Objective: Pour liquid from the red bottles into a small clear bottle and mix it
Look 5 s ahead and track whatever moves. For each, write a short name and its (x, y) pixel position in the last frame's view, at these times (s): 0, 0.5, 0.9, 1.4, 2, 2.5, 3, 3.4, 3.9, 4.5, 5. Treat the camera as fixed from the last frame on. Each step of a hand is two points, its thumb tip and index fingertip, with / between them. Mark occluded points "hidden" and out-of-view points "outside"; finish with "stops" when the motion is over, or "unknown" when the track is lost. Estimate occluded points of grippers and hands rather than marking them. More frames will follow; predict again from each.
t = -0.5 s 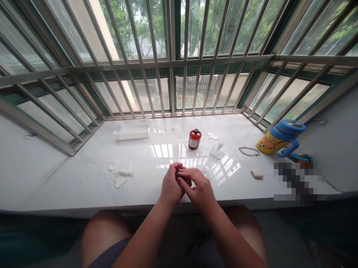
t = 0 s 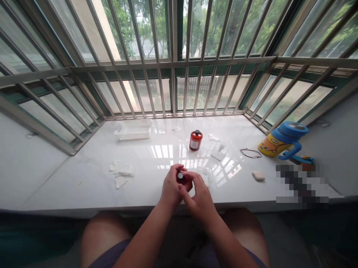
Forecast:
red bottle: (183, 180) (183, 180) (184, 179) (183, 178) (185, 174) (187, 165) (189, 163) stops
black bottle cap: (181, 176) (181, 177) (181, 176) (181, 176) (183, 172) (186, 163) (190, 154) stops
small clear bottle: (205, 176) (205, 176) (205, 176) (205, 176) (202, 174) (209, 189) (210, 191) (185, 198) (174, 196) stops
white tissue piece: (125, 171) (125, 171) (125, 171) (125, 171) (125, 171) (125, 171) (125, 171) (128, 172) (148, 174) (170, 191) (174, 190)
left hand: (189, 181)/(183, 168) (188, 182)/(183, 168) (189, 181)/(183, 168) (189, 178)/(186, 171) (189, 174)/(187, 169) (193, 164)/(190, 162) (163, 167)/(164, 162) (123, 177)/(131, 171) (150, 178)/(146, 172) (176, 193)/(173, 186) (177, 199)/(172, 187)
right hand: (183, 186)/(184, 174) (187, 185)/(189, 179) (186, 186)/(188, 176) (193, 186)/(193, 178) (196, 177)/(205, 163) (206, 189)/(211, 177) (206, 189)/(213, 180) (183, 196)/(186, 187) (171, 196)/(174, 187) (171, 197)/(177, 181) (171, 197)/(176, 182)

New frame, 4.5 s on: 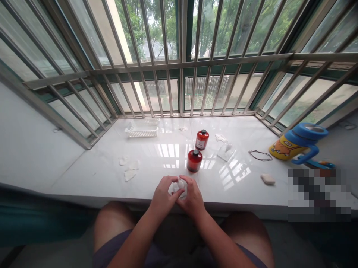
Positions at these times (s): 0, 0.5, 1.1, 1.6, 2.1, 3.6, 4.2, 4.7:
left hand: (181, 189)/(178, 182) (182, 194)/(177, 183) (178, 193)/(178, 183) (179, 192)/(179, 189) (179, 191)/(179, 188) (178, 197)/(178, 187) (174, 196)/(176, 181) (177, 198)/(179, 185)

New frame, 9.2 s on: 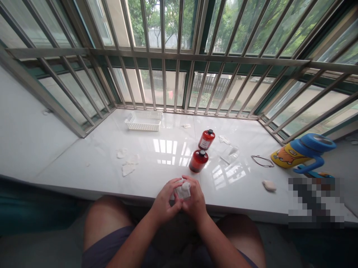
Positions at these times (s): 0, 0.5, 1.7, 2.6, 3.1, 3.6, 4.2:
left hand: (179, 199)/(183, 185) (179, 199)/(183, 185) (180, 201)/(183, 186) (181, 201)/(183, 185) (181, 203)/(182, 186) (181, 202)/(183, 185) (186, 191)/(182, 186)
right hand: (179, 192)/(183, 182) (179, 193)/(183, 182) (179, 193)/(184, 183) (178, 194)/(183, 183) (178, 193)/(182, 183) (178, 193)/(182, 183) (178, 191)/(189, 173)

